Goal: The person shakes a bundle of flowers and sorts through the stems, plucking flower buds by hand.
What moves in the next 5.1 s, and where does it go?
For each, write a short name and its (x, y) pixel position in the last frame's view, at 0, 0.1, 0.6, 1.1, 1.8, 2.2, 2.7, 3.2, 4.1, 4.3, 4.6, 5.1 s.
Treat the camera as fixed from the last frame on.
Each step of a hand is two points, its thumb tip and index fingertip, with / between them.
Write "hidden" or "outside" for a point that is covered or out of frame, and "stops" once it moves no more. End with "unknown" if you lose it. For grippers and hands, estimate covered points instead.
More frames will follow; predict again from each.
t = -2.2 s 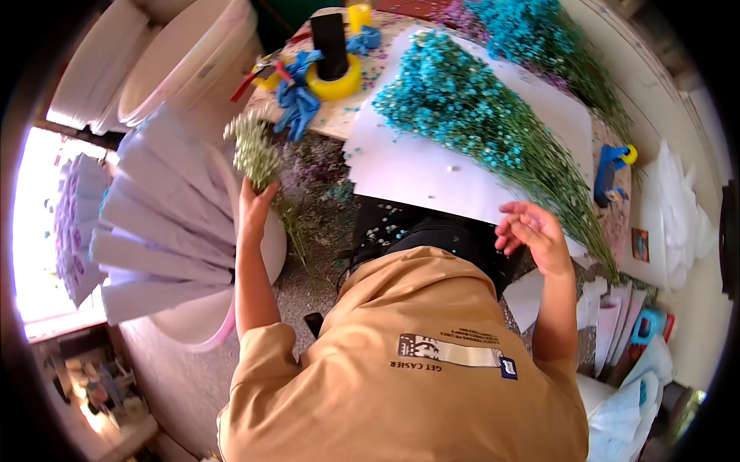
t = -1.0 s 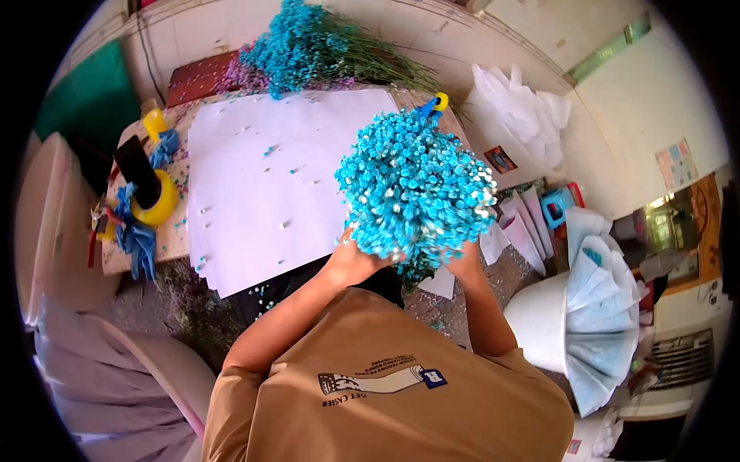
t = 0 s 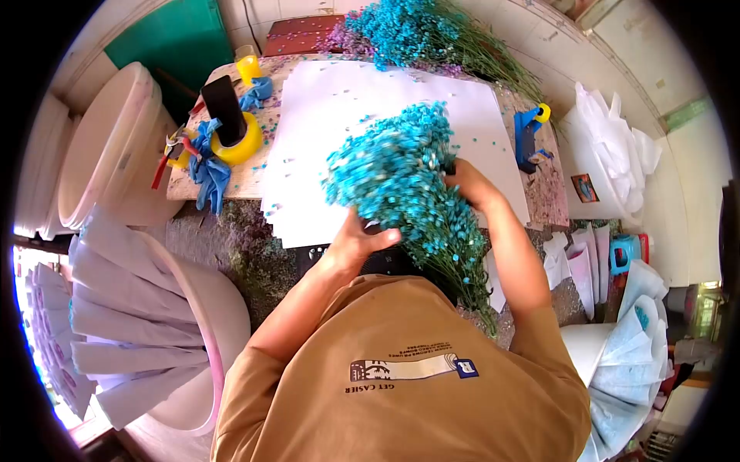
bundle of blue baby's breath flowers: (405, 185) (409, 177) (469, 166) (403, 181) (488, 190) (413, 177) (416, 167) (461, 211) (419, 204) (419, 194) (439, 201) (441, 200)
left hand: (404, 235)/(382, 192) (416, 237)/(397, 186) (399, 202)/(402, 189) (352, 231)/(345, 213) (389, 210)/(410, 183) (355, 228)/(356, 217) (378, 214)/(375, 186) (402, 225)/(413, 203) (300, 223)/(290, 188) (442, 312)/(462, 301) (428, 242)/(423, 224) (418, 215)/(428, 206)
right hand: (434, 182)/(435, 158) (457, 189)/(454, 154) (548, 202)/(553, 186) (464, 136)/(467, 129) (592, 195)/(596, 173) (477, 139)/(474, 122) (473, 172)/(474, 127) (537, 199)/(547, 170) (472, 230)/(478, 218) (449, 232)/(456, 223) (467, 233)/(476, 228) (470, 219)/(469, 216)

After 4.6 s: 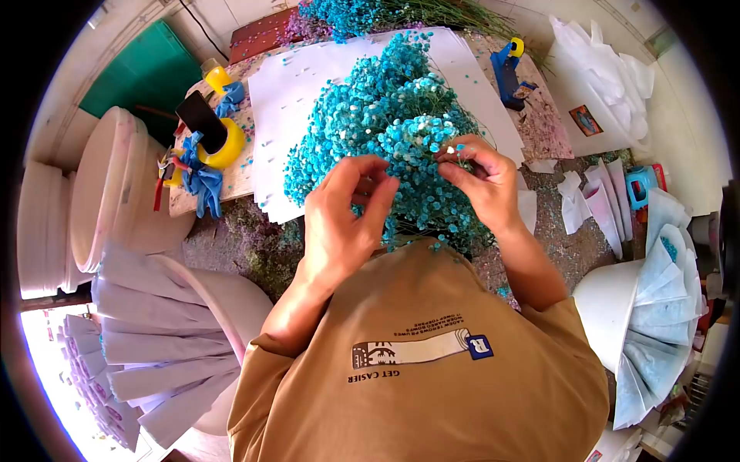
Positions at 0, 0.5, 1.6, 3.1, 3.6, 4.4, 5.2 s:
left hand: (393, 185)/(385, 167) (378, 159)/(385, 148) (409, 171)/(409, 157) (399, 183)/(389, 172) (361, 169)/(356, 174) (387, 175)/(382, 170) (391, 157)/(387, 155)
right hand: (443, 170)/(451, 163) (441, 155)/(441, 153) (426, 171)/(432, 162) (417, 188)/(419, 180) (411, 193)/(413, 187) stops

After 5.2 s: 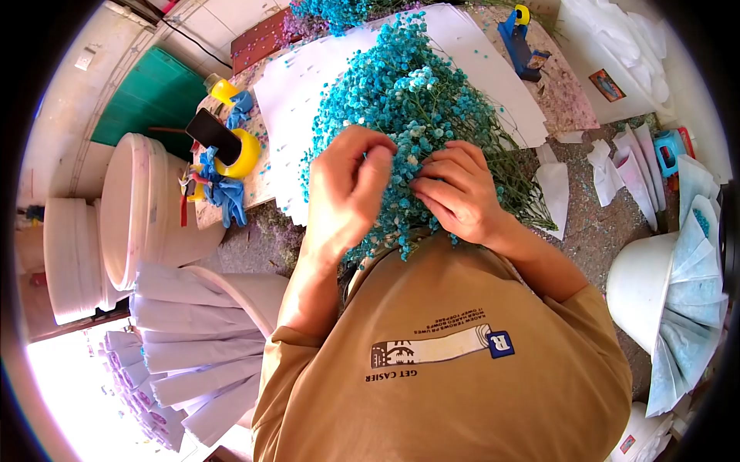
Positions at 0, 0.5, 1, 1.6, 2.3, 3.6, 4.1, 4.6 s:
bundle of blue baby's breath flowers: (399, 121) (402, 120) (411, 126) (402, 124) (400, 120) (404, 124) (399, 138) (395, 141)
left hand: (393, 157)/(388, 154) (400, 160)/(396, 155) (342, 164)/(364, 151) (401, 178)/(394, 166) (406, 182)/(413, 169) (391, 140)/(384, 136) (318, 182)/(319, 175) (384, 212)/(383, 204)
right hand: (425, 191)/(423, 185) (449, 169)/(458, 147) (448, 159)/(446, 153) (433, 189)/(436, 179) (429, 197)/(435, 186) (426, 206)/(422, 201) (431, 190)/(433, 164) (508, 134)/(494, 110)

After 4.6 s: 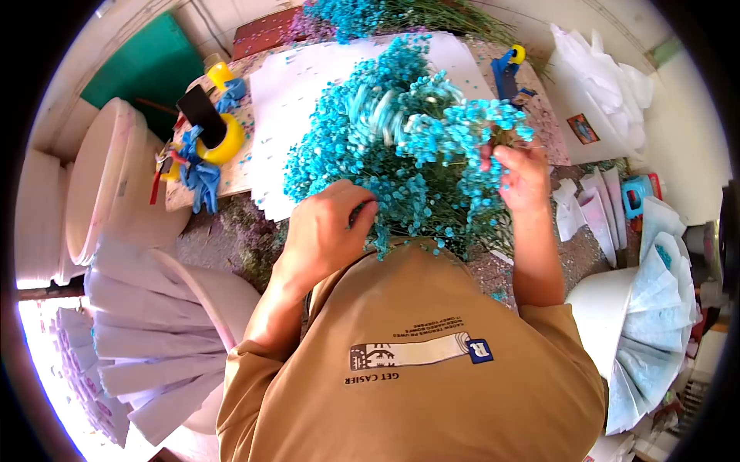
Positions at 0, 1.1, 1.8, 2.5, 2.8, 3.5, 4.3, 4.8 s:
bundle of blue baby's breath flowers: (393, 144) (404, 139) (392, 130) (392, 131) (390, 133) (403, 126) (395, 133) (386, 136)
left hand: (372, 208)/(372, 202) (419, 152)/(410, 122) (458, 175)/(452, 173) (437, 180)/(433, 177) (444, 199)/(442, 185) (423, 191)/(424, 185) (408, 187)/(419, 175) (408, 207)/(413, 199)
right hand: (497, 152)/(487, 130) (509, 177)/(494, 165) (494, 190)/(488, 176) (486, 190)/(478, 177) (465, 188)/(459, 169) (451, 215)/(448, 204) (448, 223)/(444, 205) (446, 217)/(443, 205)

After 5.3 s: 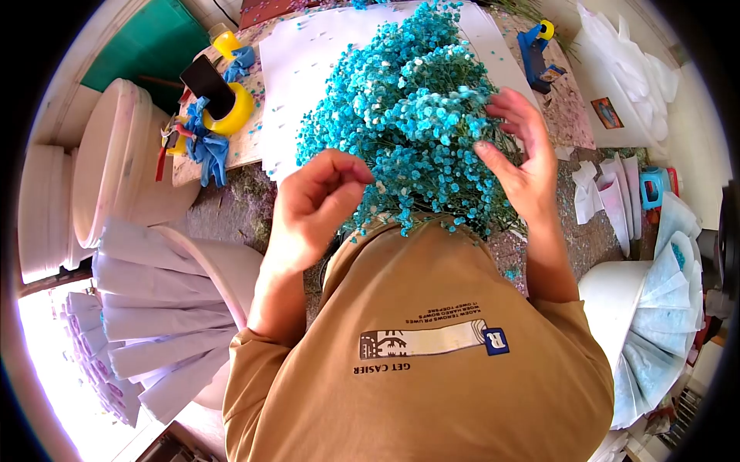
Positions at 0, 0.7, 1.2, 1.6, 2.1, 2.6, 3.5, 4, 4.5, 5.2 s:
bundle of blue baby's breath flowers: (405, 121) (406, 122) (412, 118) (410, 118) (414, 115) (415, 107) (411, 101) (404, 109) (404, 106) (393, 123)
left hand: (357, 190)/(363, 178) (363, 199)/(374, 188) (386, 209)/(384, 206) (398, 198)/(391, 197) (399, 192)/(395, 176) (448, 186)/(444, 183) (449, 158)/(440, 149) (433, 158)/(431, 152) (431, 148)/(433, 143) (381, 214)/(366, 196)
right hand: (477, 146)/(500, 94) (426, 183)/(426, 171) (430, 180)/(423, 164) (446, 174)/(441, 150) (484, 155)/(482, 142) (488, 153)/(483, 145) (472, 158)/(471, 153) (482, 159)/(478, 149) (450, 183)/(452, 174) (449, 168)/(458, 130)

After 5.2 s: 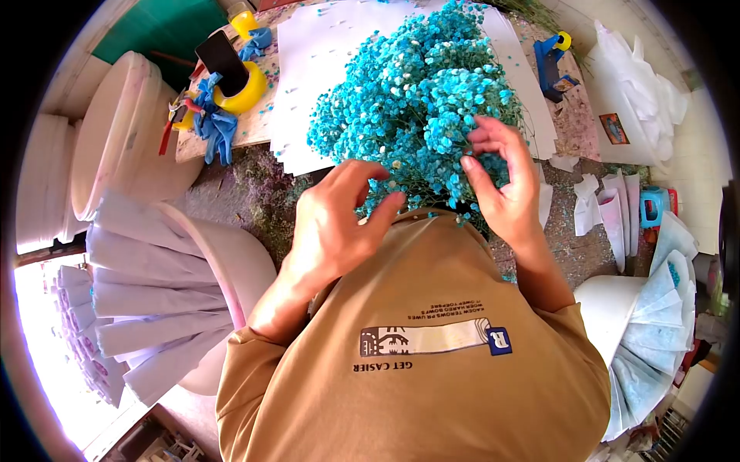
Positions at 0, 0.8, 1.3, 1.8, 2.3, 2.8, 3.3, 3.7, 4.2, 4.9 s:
left hand: (397, 198)/(382, 179) (339, 174)/(344, 189) (378, 205)/(370, 198) (385, 182)/(379, 169) (362, 152)/(363, 147) (386, 182)/(388, 169) (373, 186)/(377, 179) (332, 98)/(341, 112) (317, 114)/(323, 109) (320, 113)/(327, 115)
right hand: (467, 159)/(479, 123) (417, 194)/(420, 190) (418, 179)/(425, 177) (414, 181)/(425, 184) (411, 184)/(419, 185) (408, 189)/(412, 184) (404, 191)/(409, 186) (394, 199)/(402, 187) (373, 194)/(371, 139) (371, 190)/(364, 144)

